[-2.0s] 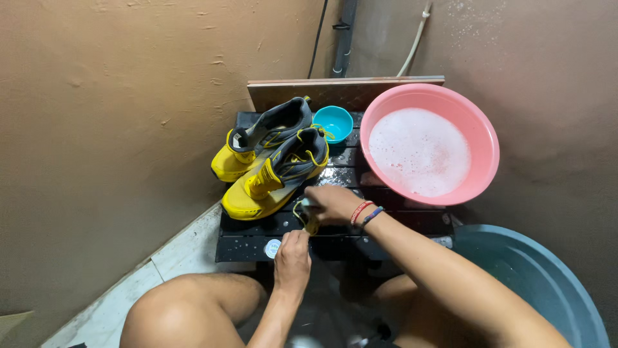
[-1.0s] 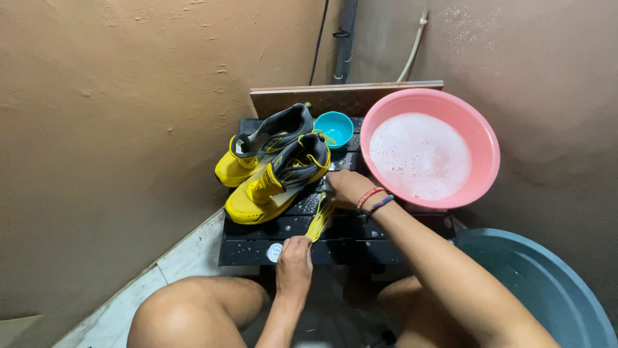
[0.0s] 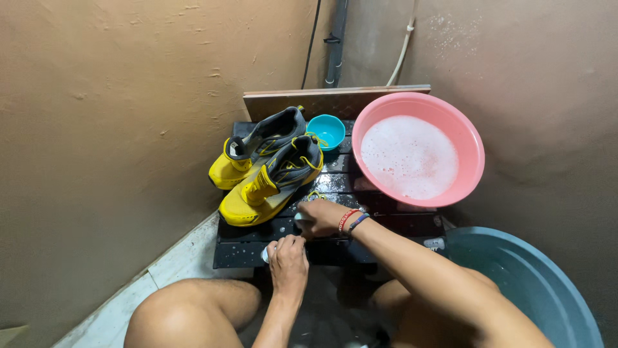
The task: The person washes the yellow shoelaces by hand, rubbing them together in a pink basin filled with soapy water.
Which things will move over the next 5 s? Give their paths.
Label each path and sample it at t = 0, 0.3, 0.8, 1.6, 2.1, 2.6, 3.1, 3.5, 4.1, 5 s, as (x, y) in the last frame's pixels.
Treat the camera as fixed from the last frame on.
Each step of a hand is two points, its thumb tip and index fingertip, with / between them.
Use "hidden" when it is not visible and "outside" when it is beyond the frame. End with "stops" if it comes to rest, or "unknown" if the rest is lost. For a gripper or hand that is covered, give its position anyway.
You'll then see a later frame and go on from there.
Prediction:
light blue scrub brush: (302, 217) (310, 200) (323, 181) (384, 141) (382, 150) (397, 161) (373, 147) (315, 212) (313, 209) (325, 214)
left hand: (299, 247)/(305, 242) (301, 247)/(306, 240) (302, 244)/(304, 238) (326, 214)/(319, 198) (319, 237)/(304, 221) (306, 239)/(310, 230) (329, 279)/(312, 238) (333, 279)/(310, 238) (338, 280)/(309, 239) (338, 283)/(309, 236)
right hand: (298, 226)/(306, 220) (307, 206)/(315, 200) (325, 189)/(329, 180) (376, 147)/(380, 141) (375, 149)/(378, 147) (388, 156)/(395, 166) (366, 145)/(369, 154) (315, 218)/(316, 214) (309, 219)/(309, 215) (321, 222)/(323, 218)

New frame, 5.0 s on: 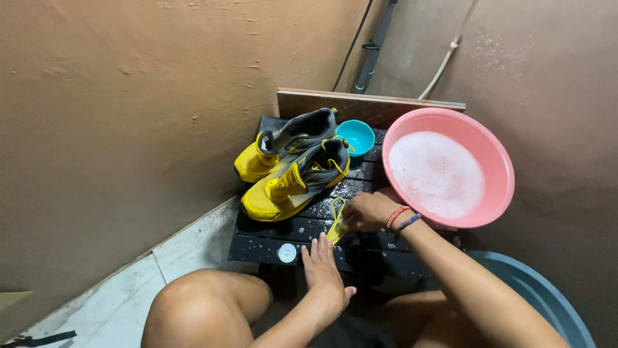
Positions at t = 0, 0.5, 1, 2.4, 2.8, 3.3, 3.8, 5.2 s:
light blue scrub brush: (350, 219) (339, 205) (334, 229) (341, 198) (342, 194) (339, 204) (341, 226) (338, 203)
left hand: (355, 291)/(330, 240) (345, 278)/(331, 239) (349, 280)/(327, 243) (352, 299)/(332, 241) stops
right hand: (346, 227)/(347, 224) (341, 217)/(345, 214) (336, 240)/(336, 235) (335, 204)/(342, 198) (333, 198)/(340, 192) (335, 211)/(340, 208) (339, 244)/(337, 240) (331, 209)/(343, 206)

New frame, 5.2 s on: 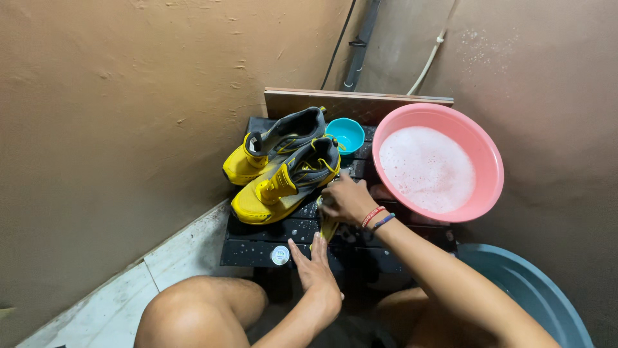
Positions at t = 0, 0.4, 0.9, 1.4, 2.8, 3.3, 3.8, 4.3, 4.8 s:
light blue scrub brush: (328, 202) (342, 189) (335, 197) (339, 188) (359, 203) (366, 208) (365, 213) (319, 227) (328, 217)
yellow shoelace: (328, 227) (329, 222) (329, 227) (333, 222) (332, 227) (324, 238) (348, 230) (335, 231) (320, 233)
left hand: (343, 298)/(326, 241) (343, 298)/(326, 240) (342, 298)/(325, 241) (342, 298)/(327, 240) (326, 215)/(337, 211) (346, 217)/(340, 221) (330, 219)/(333, 221) (315, 244)/(319, 235) (319, 242)/(317, 242)
right hand: (322, 208)/(334, 205) (333, 190)/(342, 192) (326, 204)/(334, 200) (328, 194)/(336, 190) (354, 200)/(363, 203) (361, 202)/(367, 204) (356, 207)/(364, 209) (319, 227)/(323, 223) (325, 222)/(328, 213)

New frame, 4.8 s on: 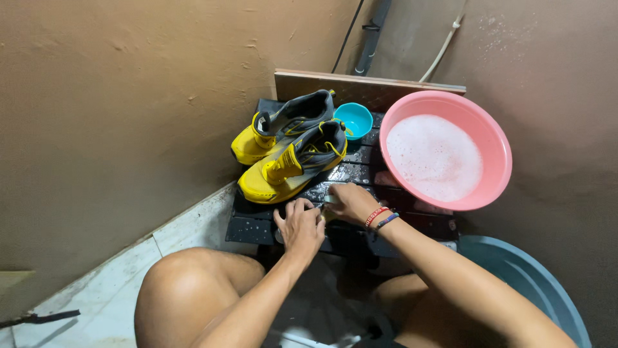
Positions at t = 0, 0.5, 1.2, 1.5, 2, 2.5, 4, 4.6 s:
light blue scrub brush: (331, 201) (344, 188) (327, 197) (325, 199) (333, 197) (357, 154) (386, 140) (384, 141)
yellow shoelace: (323, 216) (334, 206) (324, 212) (325, 213) (325, 216) (342, 195) (335, 196) (335, 196)
yellow shoelace: (336, 143) (336, 143) (336, 143) (336, 143) (336, 143) (336, 143) (344, 132) (343, 130)
left hand: (321, 224)/(319, 224) (324, 224)/(320, 224) (324, 223)/(322, 223) (321, 226)/(319, 226) (325, 222)/(320, 225) (327, 206)/(324, 206) (339, 126)/(342, 118) (331, 117)/(330, 124)
right hand: (327, 206)/(331, 197) (342, 196)/(345, 184) (324, 203)/(324, 192) (321, 205)/(324, 198) (329, 204)/(331, 194) (351, 158)/(356, 151) (380, 139)/(385, 133) (378, 139)/(383, 134)

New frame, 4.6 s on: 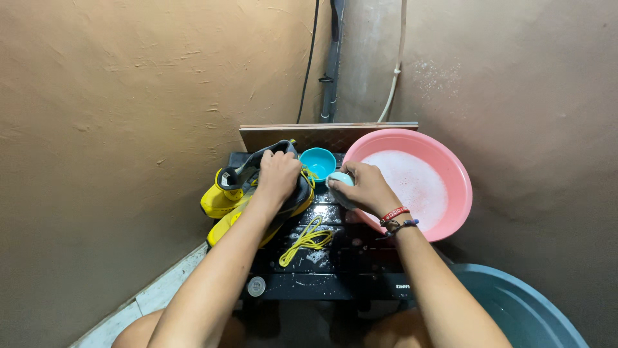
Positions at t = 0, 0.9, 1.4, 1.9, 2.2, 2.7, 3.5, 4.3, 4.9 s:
light blue scrub brush: (340, 185) (361, 172) (325, 181) (326, 184) (332, 201) (340, 200) (360, 202) (331, 219) (327, 229)
yellow shoelace: (307, 176) (320, 138) (324, 148) (310, 164) (288, 164) (260, 160) (244, 157) (306, 206) (298, 207)
left hand: (293, 166)/(293, 172) (315, 109)/(319, 108) (316, 119)/(321, 120) (292, 147)/(295, 144) (264, 153)/(266, 148) (212, 138)/(225, 140) (151, 137)/(158, 134) (308, 214)/(311, 202) (287, 199)/(290, 197)
right hand: (333, 184)/(338, 178) (353, 163)/(364, 143) (316, 186)/(314, 178) (312, 185)/(313, 181) (320, 195)/(320, 194) (327, 202)/(329, 199) (344, 204)/(347, 205) (310, 213)/(309, 217) (305, 224)/(312, 234)

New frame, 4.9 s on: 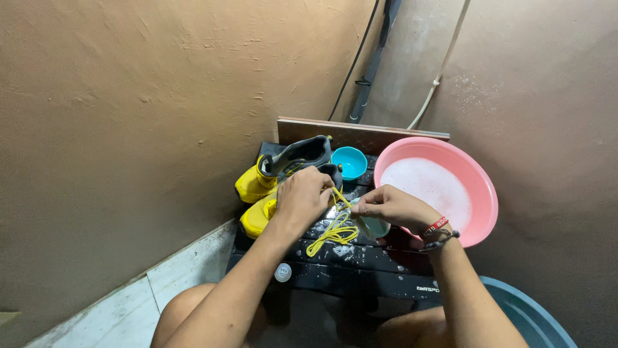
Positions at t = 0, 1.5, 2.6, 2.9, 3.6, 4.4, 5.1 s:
light blue scrub brush: (372, 221) (357, 198) (375, 205) (358, 201) (359, 196) (374, 202) (377, 210)
yellow shoelace: (341, 198) (341, 197) (348, 177) (340, 176) (341, 182) (354, 203) (359, 219)
left hand: (331, 189)/(333, 188) (339, 196)/(344, 170) (325, 177)/(331, 188) (332, 174)/(341, 183) (346, 187)/(343, 191) (350, 210)/(348, 222) (354, 224)/(358, 205)
right hand: (350, 214)/(356, 225) (340, 210)/(335, 178) (366, 187)/(360, 192) (345, 188)/(344, 194) (341, 193)/(343, 195) (359, 203)/(360, 197) (366, 216)/(368, 219)

